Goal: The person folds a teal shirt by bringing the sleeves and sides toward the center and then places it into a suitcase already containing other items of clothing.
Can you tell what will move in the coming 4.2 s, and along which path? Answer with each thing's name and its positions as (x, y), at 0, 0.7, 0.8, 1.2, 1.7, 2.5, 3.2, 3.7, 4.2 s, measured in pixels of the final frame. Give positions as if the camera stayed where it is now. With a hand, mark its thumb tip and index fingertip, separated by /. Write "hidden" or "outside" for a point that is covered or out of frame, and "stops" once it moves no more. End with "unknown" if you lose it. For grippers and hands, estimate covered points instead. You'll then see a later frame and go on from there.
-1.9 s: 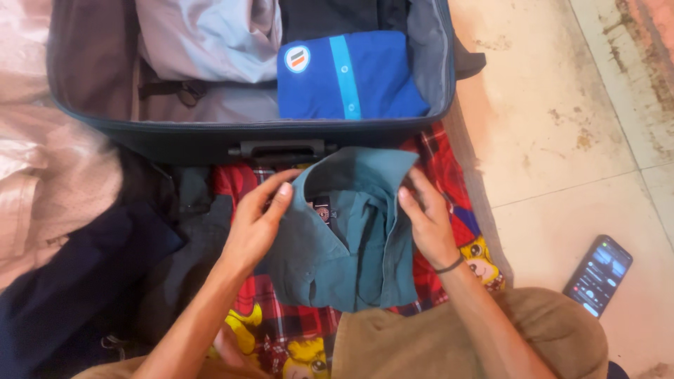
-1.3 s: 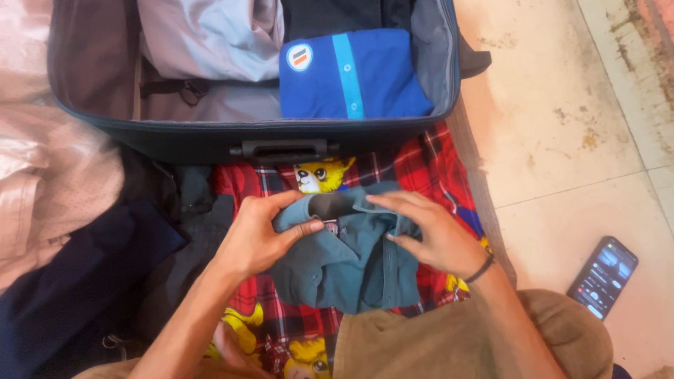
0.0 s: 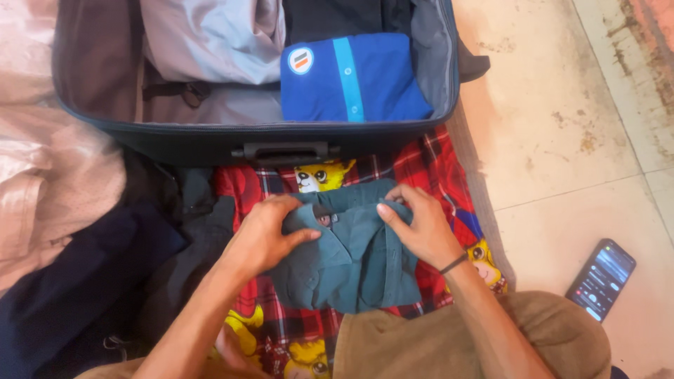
left hand: (318, 237)/(303, 203) (308, 236)/(286, 197) (306, 237)/(290, 198) (298, 196)/(274, 166) (350, 248)/(322, 247) (336, 239)/(316, 233) (328, 245)/(313, 221) (321, 234)/(314, 223) (331, 255)/(331, 240)
right hand: (382, 208)/(390, 200) (410, 203)/(404, 194) (408, 213)/(401, 199) (401, 193)/(407, 176) (364, 226)/(392, 232) (380, 216)/(401, 228) (386, 209)/(393, 189) (350, 247)/(345, 226) (347, 258)/(347, 221)

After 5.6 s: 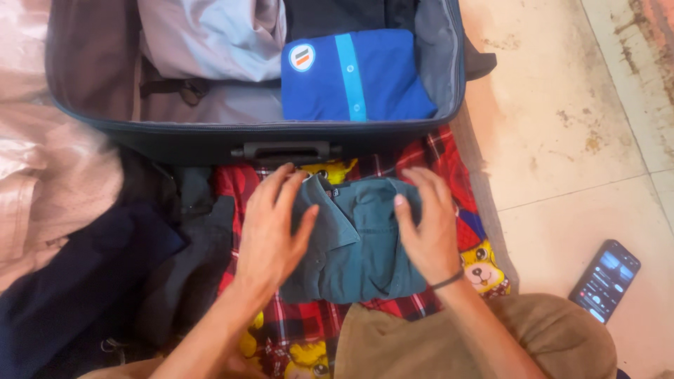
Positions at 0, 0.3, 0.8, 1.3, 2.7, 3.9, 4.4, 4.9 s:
left hand: (315, 212)/(299, 173) (344, 248)/(329, 186) (347, 256)/(335, 221) (329, 235)/(326, 219) (298, 200)/(285, 172) (308, 201)/(298, 190) (316, 212)/(297, 188) (300, 194)/(280, 166)
right hand: (402, 197)/(408, 172) (358, 235)/(360, 191) (368, 229)/(360, 201) (356, 244)/(345, 211) (412, 188)/(418, 173) (362, 228)/(355, 202) (409, 192)/(406, 182) (408, 193)/(410, 179)

